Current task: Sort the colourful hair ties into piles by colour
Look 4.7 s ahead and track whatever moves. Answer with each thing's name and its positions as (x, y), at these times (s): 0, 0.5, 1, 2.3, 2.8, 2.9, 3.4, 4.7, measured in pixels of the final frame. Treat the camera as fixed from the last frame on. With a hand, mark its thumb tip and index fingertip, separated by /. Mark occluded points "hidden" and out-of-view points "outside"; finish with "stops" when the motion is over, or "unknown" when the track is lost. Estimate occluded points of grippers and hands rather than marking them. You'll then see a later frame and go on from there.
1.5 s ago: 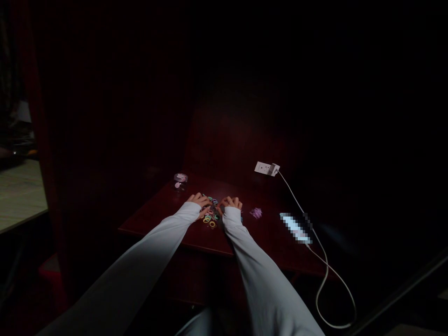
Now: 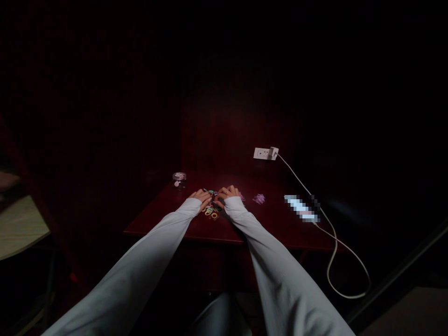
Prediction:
left hand: (208, 198)/(211, 199) (208, 198)/(211, 198) (209, 198)/(211, 199) (199, 191)/(201, 192) (189, 196)/(196, 194) (191, 193)/(195, 193) (198, 192)/(197, 194) (201, 197)/(200, 198)
right hand: (214, 200)/(214, 200) (213, 197)/(214, 200) (214, 197)/(216, 200) (227, 198)/(229, 199) (213, 204)/(215, 203) (210, 208)/(213, 203) (211, 207)/(212, 205) (213, 197)/(214, 199)

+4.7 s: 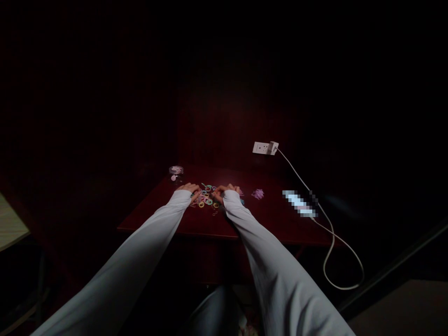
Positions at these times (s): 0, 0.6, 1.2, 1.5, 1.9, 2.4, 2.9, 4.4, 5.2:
right hand: (212, 192)/(213, 194) (210, 196)/(211, 196) (224, 193)/(224, 192) (220, 194)/(220, 192) (221, 194)/(221, 192) (217, 195)/(216, 193) (200, 200)/(198, 199) (200, 193)/(202, 194) (209, 189)/(210, 191)

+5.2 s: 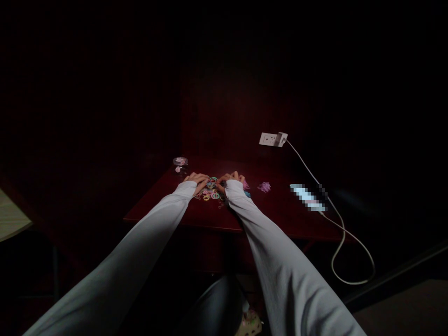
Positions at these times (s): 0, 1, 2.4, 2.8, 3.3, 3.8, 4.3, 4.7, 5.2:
purple hair tie: hidden hidden (220, 183) (227, 184) (248, 187) hidden hidden hidden hidden
right hand: (214, 181)/(216, 184) (219, 182)/(220, 185) (218, 184)/(220, 185) (225, 183)/(226, 185) (244, 188)/(245, 190) (247, 182)/(250, 188) (235, 181)/(236, 183) (241, 188)/(241, 189) (238, 190)/(240, 191)

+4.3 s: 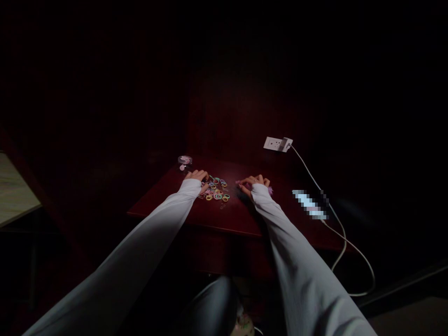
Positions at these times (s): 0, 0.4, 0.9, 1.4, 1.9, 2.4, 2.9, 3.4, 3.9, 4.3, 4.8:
right hand: (238, 183)/(239, 186) (244, 191)/(244, 192) (240, 192)/(242, 194) (244, 188)/(244, 192) (242, 192)/(244, 195) (243, 191)/(245, 194) (250, 185)/(250, 189) (223, 183)/(224, 187) (217, 184)/(218, 186) (216, 185)/(217, 189) (216, 179)/(218, 185)

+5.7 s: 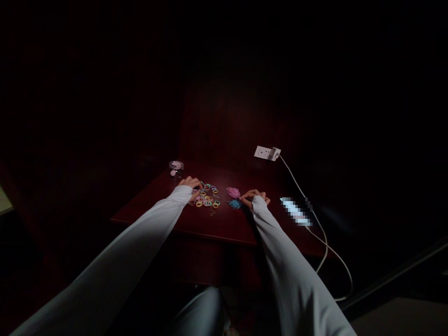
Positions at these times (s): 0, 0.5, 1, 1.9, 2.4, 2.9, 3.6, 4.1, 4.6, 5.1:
purple hair tie: hidden hidden hidden hidden hidden (210, 189) (208, 188) (208, 190) (243, 196) (245, 201)

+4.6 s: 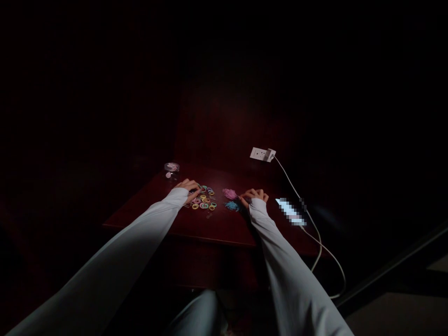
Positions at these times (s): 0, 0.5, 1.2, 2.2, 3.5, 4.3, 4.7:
right hand: (239, 194)/(239, 198) (239, 199)/(241, 204) (240, 196)/(237, 208) (227, 194)/(222, 199) (200, 196)/(201, 197) stops

